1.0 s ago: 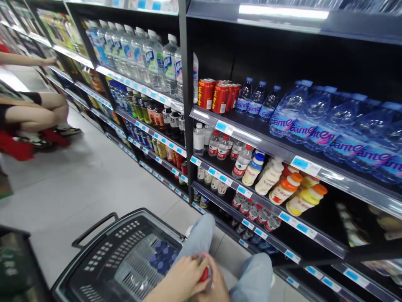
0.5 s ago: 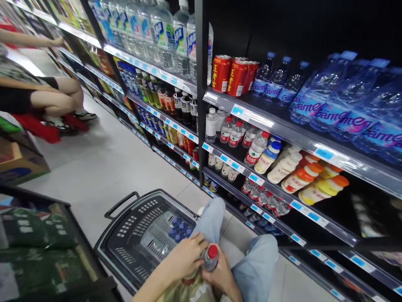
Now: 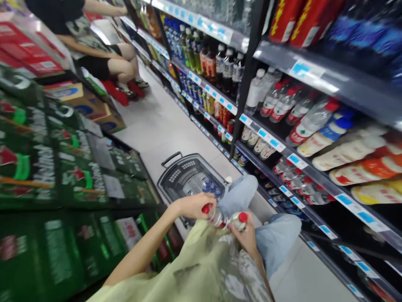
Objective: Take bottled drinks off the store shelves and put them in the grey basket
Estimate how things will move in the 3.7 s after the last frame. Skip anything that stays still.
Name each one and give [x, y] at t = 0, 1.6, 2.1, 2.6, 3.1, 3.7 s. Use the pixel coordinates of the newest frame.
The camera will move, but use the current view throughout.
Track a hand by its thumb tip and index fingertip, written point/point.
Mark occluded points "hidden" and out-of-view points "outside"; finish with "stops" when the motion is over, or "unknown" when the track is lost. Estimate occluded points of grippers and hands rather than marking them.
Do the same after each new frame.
red-capped clear water bottle: [215, 216] [198, 204] [199, 204] [203, 203] [210, 203] [210, 203]
red-capped clear water bottle: [239, 222] [229, 230] [226, 223] [225, 232] [231, 237] [205, 187]
left hand: [207, 216]/[212, 215] [195, 210]/[195, 208] [197, 209]/[197, 206] [209, 198]/[211, 200] [238, 240]/[234, 235] [206, 191]/[202, 192]
right hand: [231, 223]/[236, 216] [228, 231]/[231, 229] [224, 223]/[227, 220] [221, 234]/[225, 230] [229, 239]/[234, 229] [233, 232]/[234, 227]

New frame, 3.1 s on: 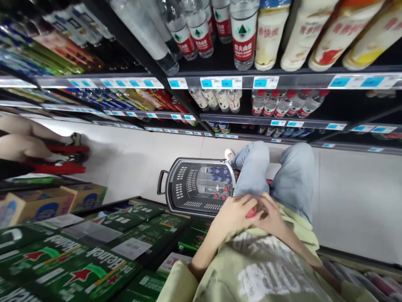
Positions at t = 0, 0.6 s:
red-capped clear water bottle: [253, 211] [205, 182]
left hand: [260, 210]/[254, 209] [208, 185]/[206, 188]
right hand: [254, 212]/[251, 202] [255, 200]/[253, 194]

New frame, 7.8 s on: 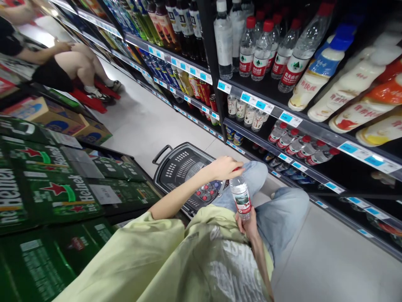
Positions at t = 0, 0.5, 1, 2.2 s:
tall red-capped water bottle: [241, 195] [230, 188] [198, 170] [195, 189]
left hand: [244, 170]/[238, 173] [224, 169]/[219, 172] [197, 168]/[194, 169] [193, 190]/[194, 188]
right hand: [252, 206]/[236, 220] [244, 206]/[233, 216] [240, 205]/[235, 213] [232, 197]/[231, 213]

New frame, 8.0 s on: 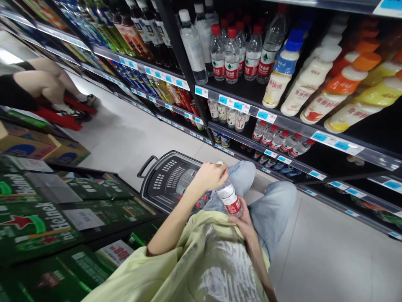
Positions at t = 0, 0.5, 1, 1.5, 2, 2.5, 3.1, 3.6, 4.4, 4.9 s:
tall red-capped water bottle: [228, 195] [232, 195] [220, 196] [200, 191] [171, 178] [173, 192] stops
left hand: [227, 170]/[223, 174] [230, 169]/[226, 174] [218, 172]/[211, 179] [191, 169]/[179, 181] [172, 174]/[169, 176] [174, 193]/[172, 195] [179, 197]/[179, 194] [183, 197]/[178, 193] [205, 209]/[206, 208] unknown
right hand: [230, 218]/[237, 197] [243, 205]/[234, 198] [228, 219]/[231, 201] [224, 215]/[226, 201] [228, 206]/[229, 200] [226, 206]/[230, 203] [225, 201]/[227, 203] [224, 199]/[226, 202] [226, 199]/[224, 201] [230, 199]/[224, 200]

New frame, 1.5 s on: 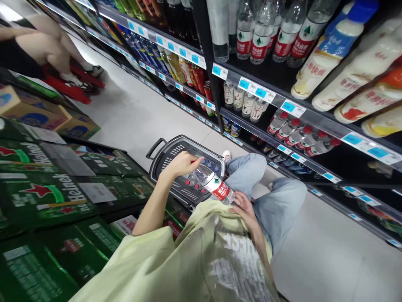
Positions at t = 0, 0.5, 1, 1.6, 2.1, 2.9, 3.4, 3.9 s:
tall red-capped water bottle: [214, 183] [179, 163] [180, 176] [185, 176] [184, 174] [183, 176] [183, 176] hidden
left hand: [203, 158]/[189, 169] [180, 159]/[177, 161] [180, 178]/[177, 179] [185, 181]/[184, 178] [188, 181]/[184, 177] [209, 196]/[210, 195] unknown
right hand: [233, 207]/[235, 193] [237, 199]/[237, 192] [234, 198]/[237, 194] [233, 193]/[235, 194] [232, 191]/[234, 193] [234, 191]/[232, 192] [239, 192]/[233, 192] [242, 193]/[237, 192]

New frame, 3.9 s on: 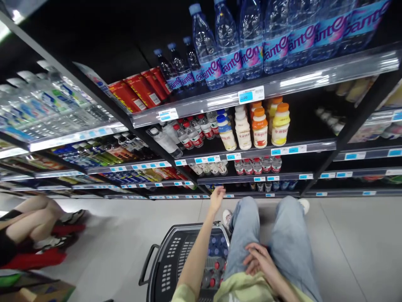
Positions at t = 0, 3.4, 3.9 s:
tall red-capped water bottle: [214, 124] [204, 141] hidden
left hand: [223, 191]/[225, 187] [200, 128]/[197, 133] unknown

